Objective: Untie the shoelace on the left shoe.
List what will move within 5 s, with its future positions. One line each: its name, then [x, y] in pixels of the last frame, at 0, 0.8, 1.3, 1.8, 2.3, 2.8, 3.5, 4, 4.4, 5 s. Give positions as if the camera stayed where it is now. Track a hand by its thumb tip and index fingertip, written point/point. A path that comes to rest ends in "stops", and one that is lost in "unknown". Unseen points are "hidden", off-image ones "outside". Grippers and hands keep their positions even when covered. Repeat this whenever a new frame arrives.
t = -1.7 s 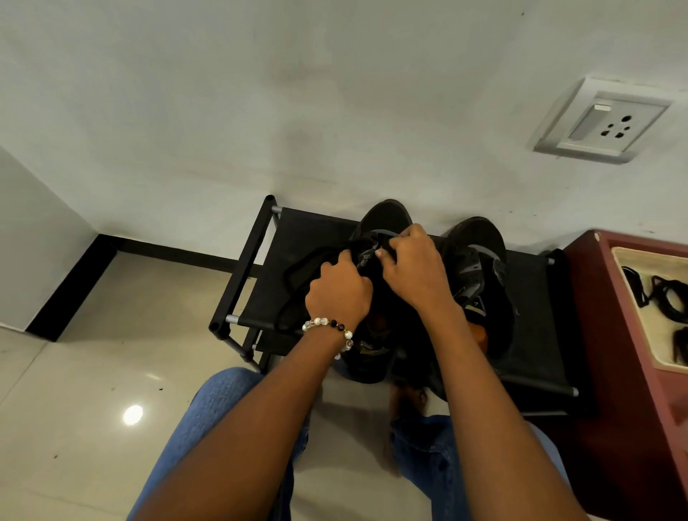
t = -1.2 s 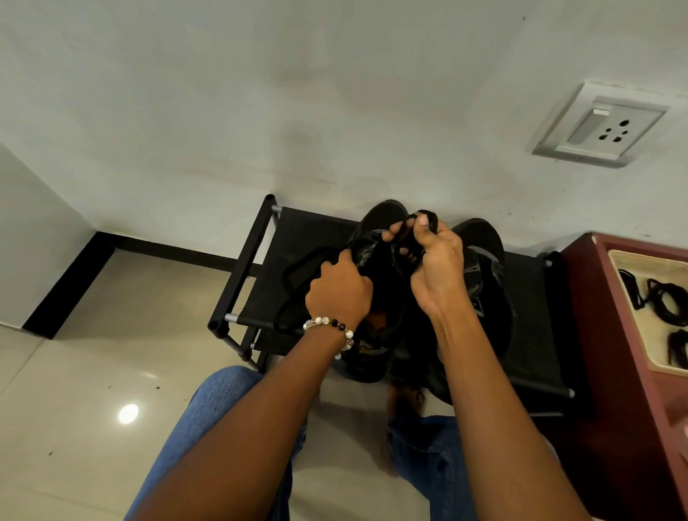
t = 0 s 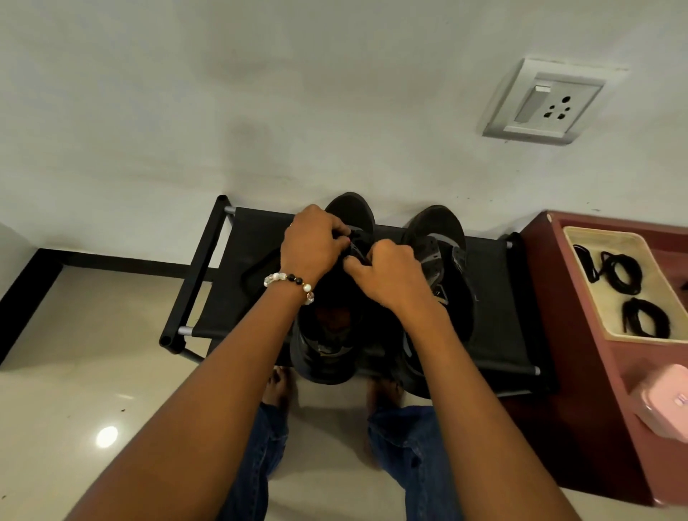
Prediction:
black shoelace: [350, 238] [331, 240] [350, 240] [342, 238] [341, 228] [357, 245] [351, 241] [339, 233] [337, 236] [347, 235]
left hand: [346, 235]/[346, 227] [318, 226]/[323, 230] [346, 232]/[346, 228] [334, 226]/[336, 244] [341, 229]/[345, 209] [344, 224]/[334, 227] [350, 241]/[351, 237] [332, 219]/[335, 235] [329, 178]/[328, 191] [339, 223]/[333, 247]
right hand: [344, 258]/[370, 272] [362, 278]/[369, 290] [358, 274]/[366, 282] [362, 275]/[366, 281] [360, 273]/[369, 275] stops

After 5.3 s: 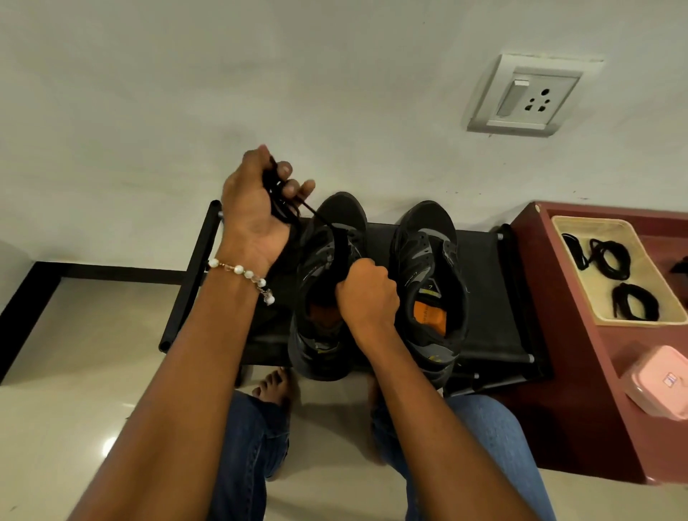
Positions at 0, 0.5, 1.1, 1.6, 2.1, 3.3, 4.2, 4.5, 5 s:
black shoelace: [284, 198] [347, 241] [338, 241] [291, 244] [329, 243] [323, 244] [330, 242] [373, 204] [332, 242]
left hand: [275, 153]/[276, 167] [346, 232]/[340, 230] [330, 230]/[323, 248] [280, 230]/[285, 247] [325, 284]/[316, 262] [304, 263]/[305, 255] [308, 266]/[303, 261] stops
right hand: [352, 271]/[364, 273] [354, 273]/[365, 272] [353, 272]/[362, 274] [354, 275]/[361, 277] [342, 244]/[339, 228] [340, 240]/[340, 240] [344, 234]/[340, 239] [390, 185]/[384, 183] [340, 235]/[339, 240]

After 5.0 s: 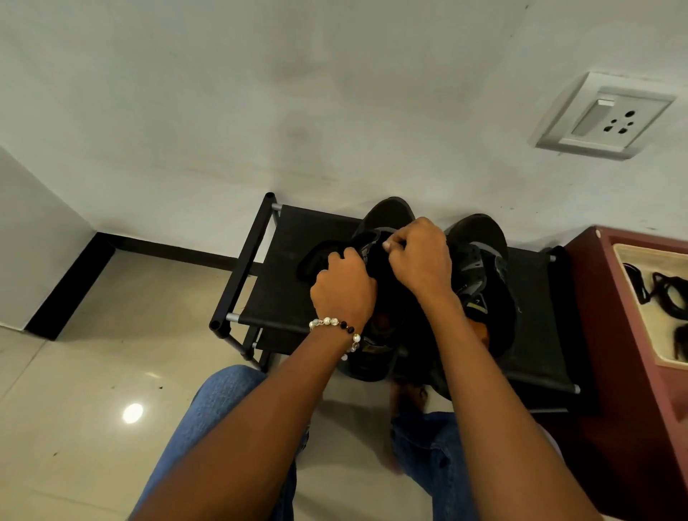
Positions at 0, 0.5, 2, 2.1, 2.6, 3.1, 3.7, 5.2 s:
black shoelace: [382, 245] [412, 239] [418, 217] [418, 223] [421, 237] [383, 240] [408, 214] [405, 218]
left hand: [362, 265]/[351, 259] [360, 268]/[352, 263] [361, 267]/[352, 261] [363, 268]/[353, 261] [359, 268]/[351, 261] [359, 265]/[351, 259] [358, 264]/[352, 265] [364, 267]/[353, 245]
right hand: [391, 239]/[388, 243] [435, 197]/[431, 201] [407, 224]/[401, 220] [414, 222]/[408, 217] [414, 238]/[428, 256] [387, 263]/[392, 234] [410, 220]/[408, 212] [398, 215]/[402, 210]

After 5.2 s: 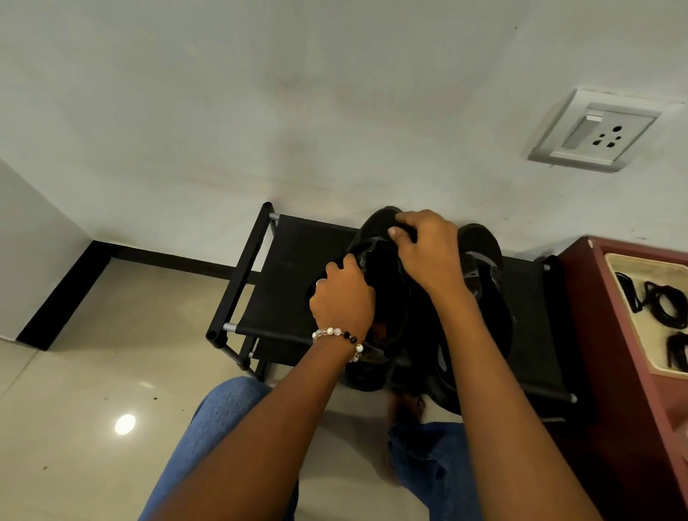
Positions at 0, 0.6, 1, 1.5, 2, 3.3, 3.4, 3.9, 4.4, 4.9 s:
black shoelace: [400, 229] [423, 209] [394, 229] [395, 226] [409, 223] [411, 247] [406, 251] [393, 250] [380, 233] [376, 241]
left hand: [360, 276]/[349, 254] [356, 277]/[348, 262] [358, 276]/[349, 260] [358, 274]/[348, 264] [358, 275]/[349, 258] [382, 243]/[391, 236] [384, 246]/[393, 238] [388, 242]/[387, 242] [377, 225]/[386, 229] [389, 234]/[389, 230]
right hand: [393, 226]/[397, 221] [422, 200]/[420, 200] [388, 228]/[390, 216] [388, 229]/[384, 223] [391, 227]/[394, 222] [417, 258]/[426, 268] [403, 270]/[413, 271] [392, 263]/[421, 274] [394, 290]/[397, 298] [395, 287]/[400, 291]

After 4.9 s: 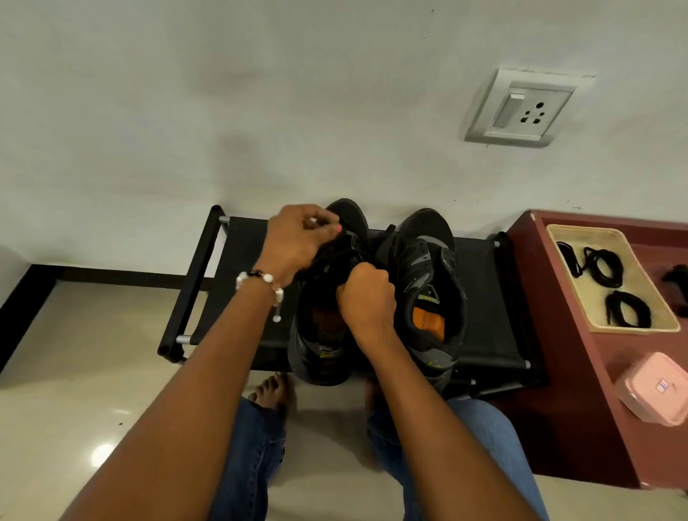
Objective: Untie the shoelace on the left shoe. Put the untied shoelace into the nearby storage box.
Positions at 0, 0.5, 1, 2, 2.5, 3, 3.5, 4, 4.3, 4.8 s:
black shoelace: [327, 234] [329, 231] [306, 218] [315, 222] [329, 245] [308, 241] [333, 169] [356, 174] [355, 156] [332, 150]
left hand: [338, 226]/[339, 222] [320, 224]/[336, 224] [327, 207]/[328, 202] [333, 215]/[336, 214] [332, 233]/[340, 244] [313, 216]/[320, 226] [330, 139]/[343, 148] [356, 176]/[366, 185] [330, 130]/[359, 168] [309, 159]/[344, 113]
right hand: [352, 278]/[358, 282] [351, 279]/[359, 282] [349, 279]/[359, 279] [354, 278]/[362, 276] [351, 278]/[361, 277] [347, 282]/[357, 289] [321, 194]/[317, 189] [355, 161]/[357, 180] [372, 156]/[353, 172] [372, 83]/[366, 110]

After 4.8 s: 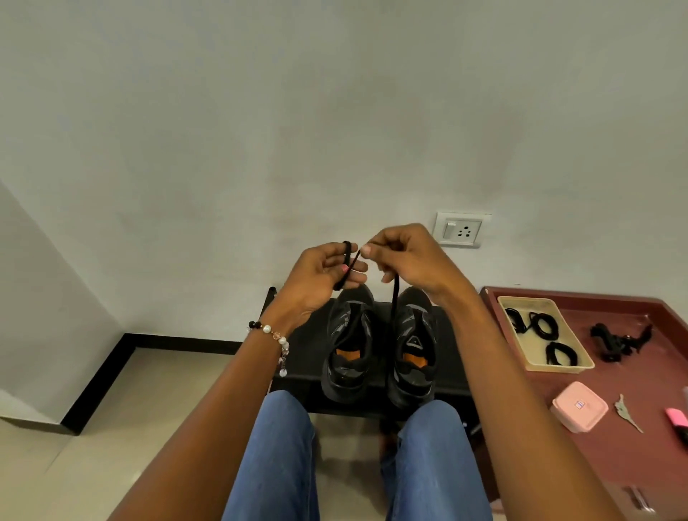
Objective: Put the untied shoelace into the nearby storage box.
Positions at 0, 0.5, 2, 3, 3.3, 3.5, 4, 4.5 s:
black shoelace: [350, 264] [334, 246] [335, 246] [353, 279] [350, 260] [331, 262] [363, 277] [336, 270]
left hand: [342, 267]/[354, 249] [328, 231]/[342, 223] [336, 246]/[349, 235] [349, 272]/[369, 280] [345, 258]/[367, 259] [324, 247]/[338, 243] [355, 268]/[378, 281] [325, 249]/[354, 261]
right hand: [362, 248]/[361, 254] [348, 288]/[342, 295] [347, 295]/[348, 306] [358, 272]/[358, 277] [377, 253]/[373, 261] [352, 307]/[350, 318] [377, 245]/[376, 251] [351, 305]/[344, 299]

